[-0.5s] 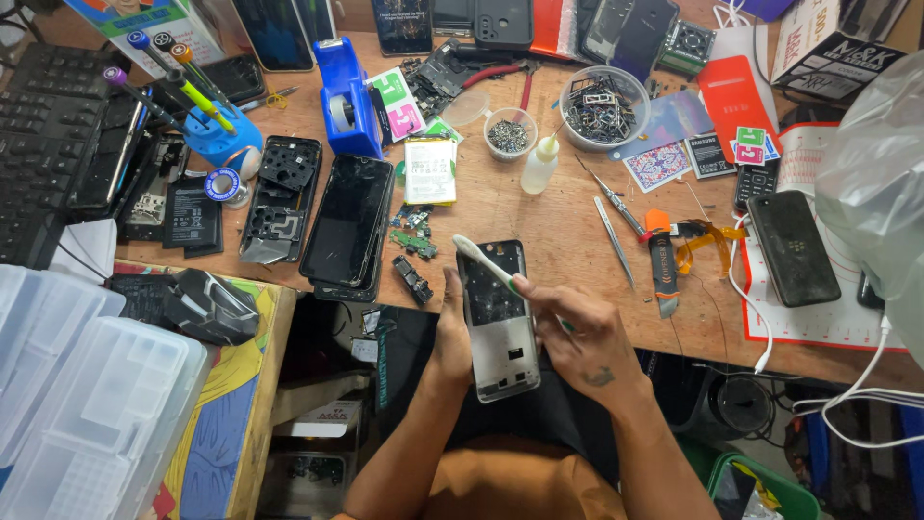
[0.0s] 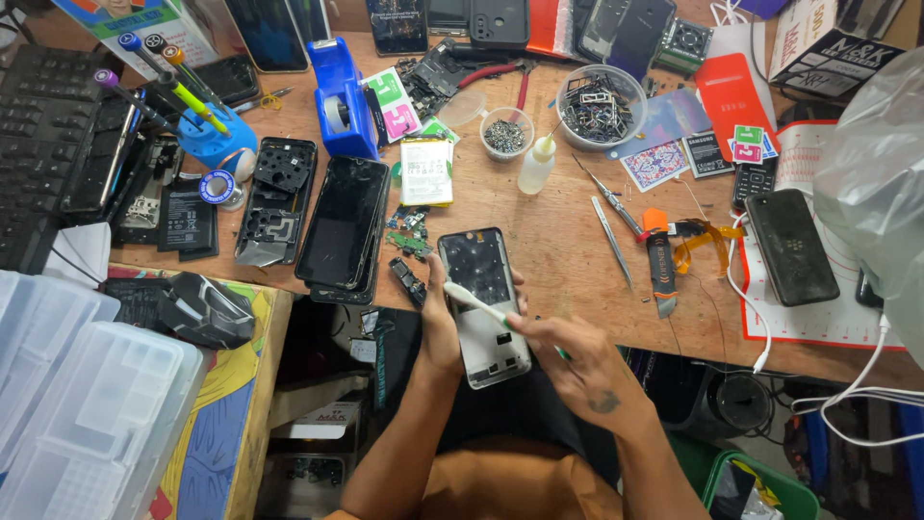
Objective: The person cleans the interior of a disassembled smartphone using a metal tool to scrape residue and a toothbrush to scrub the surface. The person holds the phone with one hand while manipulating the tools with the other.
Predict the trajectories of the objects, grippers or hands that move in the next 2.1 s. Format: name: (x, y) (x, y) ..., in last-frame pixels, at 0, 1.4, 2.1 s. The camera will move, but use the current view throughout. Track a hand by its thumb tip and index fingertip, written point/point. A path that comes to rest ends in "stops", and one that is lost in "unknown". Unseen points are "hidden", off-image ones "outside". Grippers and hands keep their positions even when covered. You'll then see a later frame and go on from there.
disassembled smartphone frame: (484, 308) (494, 307) (497, 287)
green and white toothbrush: (502, 318) (600, 245) (600, 254)
left hand: (423, 255)/(512, 276) (432, 262)/(522, 268) (440, 256)/(501, 239)
right hand: (534, 343)/(515, 321) (608, 263)/(613, 248) (545, 330)/(537, 316)

